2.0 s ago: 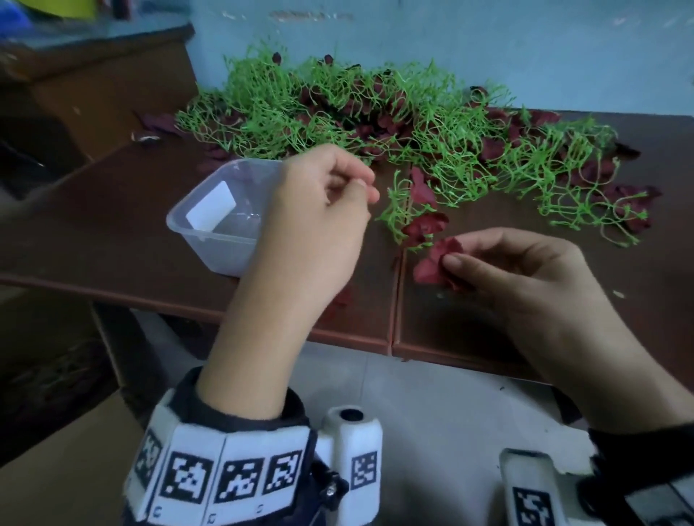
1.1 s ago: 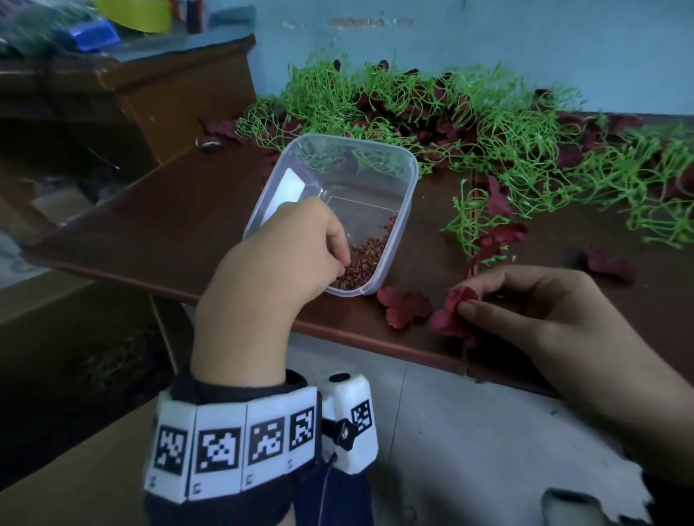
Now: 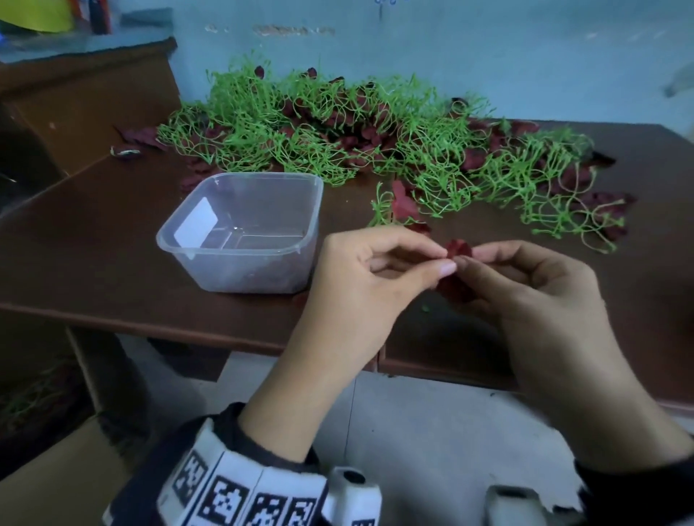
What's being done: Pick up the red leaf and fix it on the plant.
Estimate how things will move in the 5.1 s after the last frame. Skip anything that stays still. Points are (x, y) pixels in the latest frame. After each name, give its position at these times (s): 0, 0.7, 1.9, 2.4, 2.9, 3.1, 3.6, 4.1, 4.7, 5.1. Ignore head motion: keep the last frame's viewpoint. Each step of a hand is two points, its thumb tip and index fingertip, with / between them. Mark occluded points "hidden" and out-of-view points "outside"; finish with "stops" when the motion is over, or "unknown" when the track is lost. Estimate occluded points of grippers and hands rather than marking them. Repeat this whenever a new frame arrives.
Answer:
red fabric leaf: (457, 268) (468, 274) (474, 273) (460, 275) (458, 268) (462, 276) (463, 275) (468, 276) (466, 268) (463, 265)
left hand: (447, 272)/(446, 258) (465, 290)/(471, 276) (456, 278)/(441, 261) (464, 289)/(446, 255) (466, 289)/(449, 255) (469, 277)/(451, 260) (469, 284)/(456, 254) (470, 283)/(449, 258) (456, 274)/(454, 252) (453, 268)/(430, 244)
right hand: (456, 266)/(461, 263) (477, 275)/(473, 278) (484, 263)/(474, 274) (475, 267)/(461, 280) (472, 266)/(459, 285) (476, 266)/(463, 286) (485, 269)/(465, 287) (478, 264)/(469, 282) (471, 274)/(465, 280) (464, 269)/(464, 277)

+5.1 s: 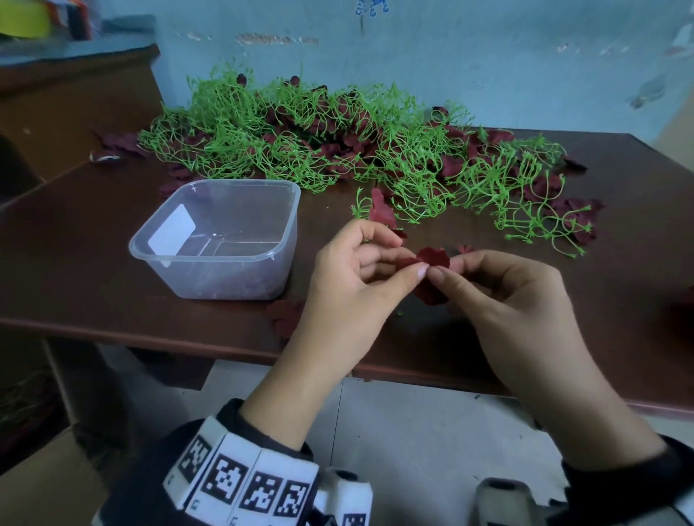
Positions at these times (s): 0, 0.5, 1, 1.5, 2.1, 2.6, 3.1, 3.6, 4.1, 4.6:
red fabric leaf: (432, 270) (424, 268) (444, 261) (443, 265) (439, 268) (448, 251) (459, 247) (464, 247) stops
green plastic sprig with red leaves: (373, 209) (373, 209) (373, 209) (373, 224) (377, 240) (402, 250) (399, 269) (401, 274) (408, 267) (406, 263)
left hand: (423, 273)/(401, 249) (415, 274)/(382, 262) (418, 274)/(401, 261) (361, 257)/(376, 239) (372, 259)/(366, 246) (388, 253)/(390, 238) (385, 271)/(393, 234) (393, 263)/(403, 262) (394, 264)/(394, 280) (406, 263)/(405, 275)
right hand: (432, 274)/(432, 281) (432, 272)/(430, 279) (441, 263)/(441, 269) (445, 261)/(442, 283) (440, 261)/(437, 288) (454, 248)/(436, 265) (465, 245)/(448, 255) (467, 244)/(452, 256) stops

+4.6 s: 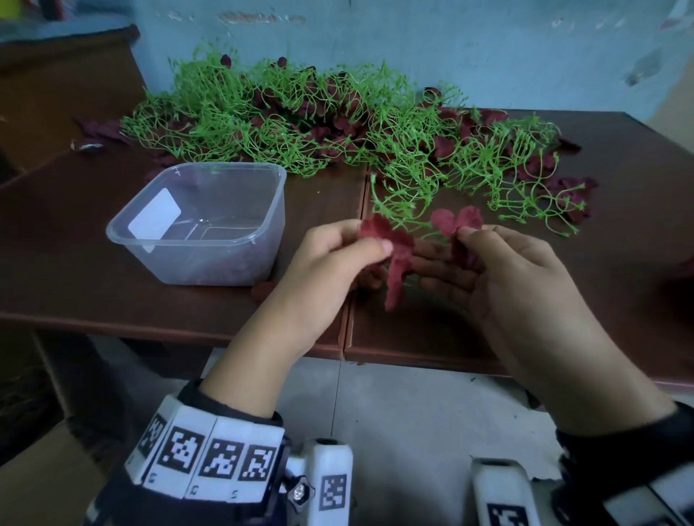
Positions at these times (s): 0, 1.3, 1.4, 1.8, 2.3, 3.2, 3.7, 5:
red fabric leaf: (458, 228) (477, 216) (478, 216) (483, 215) (484, 213) (479, 213) (461, 216) (468, 218)
green plastic sprig with red leaves: (397, 244) (413, 241) (414, 241) (424, 246) (427, 249) (420, 257) (423, 261) (418, 249)
left hand: (397, 243)/(396, 256) (412, 253)/(411, 290) (413, 251)/(410, 266) (400, 223)/(422, 232) (415, 262)/(423, 255) (407, 245)/(407, 249) (405, 234)/(419, 229) (404, 255)/(408, 229)
right hand: (460, 227)/(446, 234) (472, 220)/(465, 225) (473, 219)/(469, 224) (478, 220)/(472, 223) (482, 219)/(471, 219) (476, 218)/(467, 222) (466, 229)/(433, 238) (473, 228)/(454, 235)

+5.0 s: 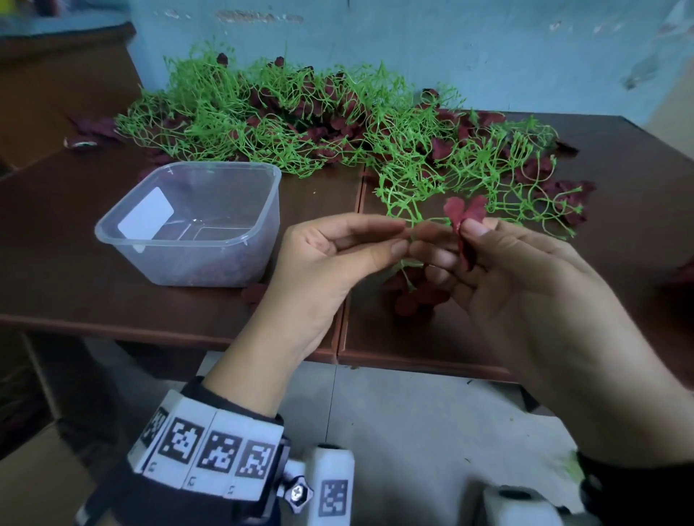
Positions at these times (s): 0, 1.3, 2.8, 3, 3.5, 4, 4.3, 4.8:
red fabric leaf: (464, 220) (467, 223) (466, 221) (468, 223) (448, 230) (464, 235) (464, 239) (447, 244)
green plastic sprig with red leaves: (413, 252) (419, 255) (407, 254) (406, 262) (407, 266) (411, 271) stops
left hand: (399, 257)/(403, 231) (399, 249)/(402, 233) (399, 258)/(403, 224) (395, 247)/(403, 230) (390, 237)/(401, 244) (416, 248)/(417, 236) (413, 245)/(428, 240) (417, 249)/(437, 245)
right hand: (469, 231)/(449, 238) (467, 232)/(446, 227) (469, 235)/(450, 228) (471, 234)/(453, 233) (452, 242)/(425, 251) (465, 243)/(440, 253) (476, 247)/(440, 253) (454, 246)/(415, 254)

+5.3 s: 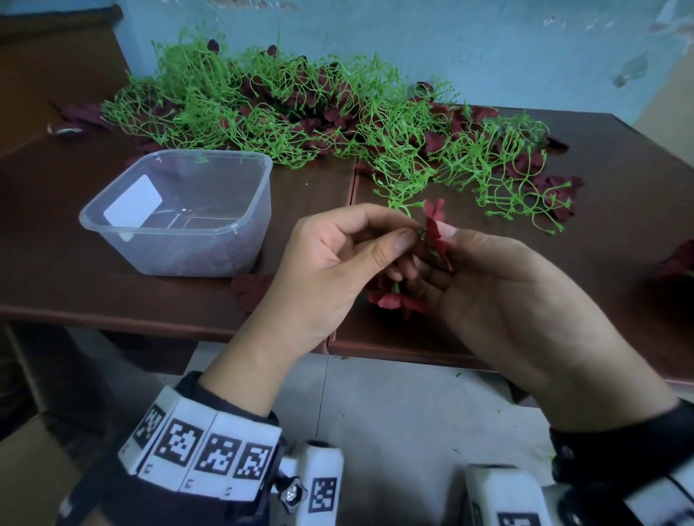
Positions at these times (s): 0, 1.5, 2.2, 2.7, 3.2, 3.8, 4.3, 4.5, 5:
red fabric leaf: (436, 231) (420, 241) (430, 238) (423, 227) (424, 234) (431, 231) (430, 227) (428, 230) (433, 236)
left hand: (410, 241)/(422, 232) (410, 250)/(414, 243) (414, 241)/(422, 237) (434, 260)/(439, 264) (409, 236)/(417, 234) (410, 234)/(417, 231) (409, 231)/(414, 230) (410, 234)/(417, 229) (410, 237)/(421, 234)
right hand: (441, 234)/(406, 244) (424, 249)/(399, 261) (439, 244)/(408, 259) (424, 237)/(399, 258) (434, 236)/(395, 248) (434, 235)/(396, 240) (438, 229)/(406, 232) (439, 233)/(397, 257) (437, 237)/(406, 252)

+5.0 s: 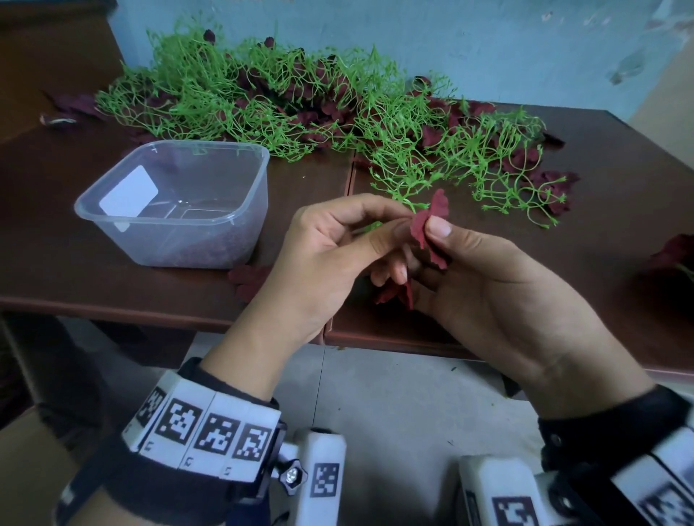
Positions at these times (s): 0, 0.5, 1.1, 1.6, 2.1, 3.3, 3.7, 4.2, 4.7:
red fabric leaf: (429, 227) (417, 234) (425, 228) (429, 227) (412, 224) (349, 189) (339, 223) (345, 233) (358, 225)
green plastic sprig with red leaves: (395, 247) (392, 256) (398, 252) (399, 250) (393, 246) (387, 233) (381, 232) (386, 238) (398, 227)
left hand: (406, 228)/(418, 225) (405, 240)/(416, 237) (417, 230)/(424, 226) (413, 230)/(422, 222) (417, 233)/(413, 219) (340, 198)/(355, 219) (349, 214)/(332, 227) (358, 204)/(345, 238) (387, 223)/(391, 211)
right hand: (433, 228)/(403, 243) (425, 237)/(394, 272) (428, 230)/(401, 234) (429, 227)/(417, 245) (419, 223)/(398, 232) (420, 223)/(407, 232) (392, 252)/(395, 241) (393, 227)/(408, 243) (419, 222)/(417, 214)

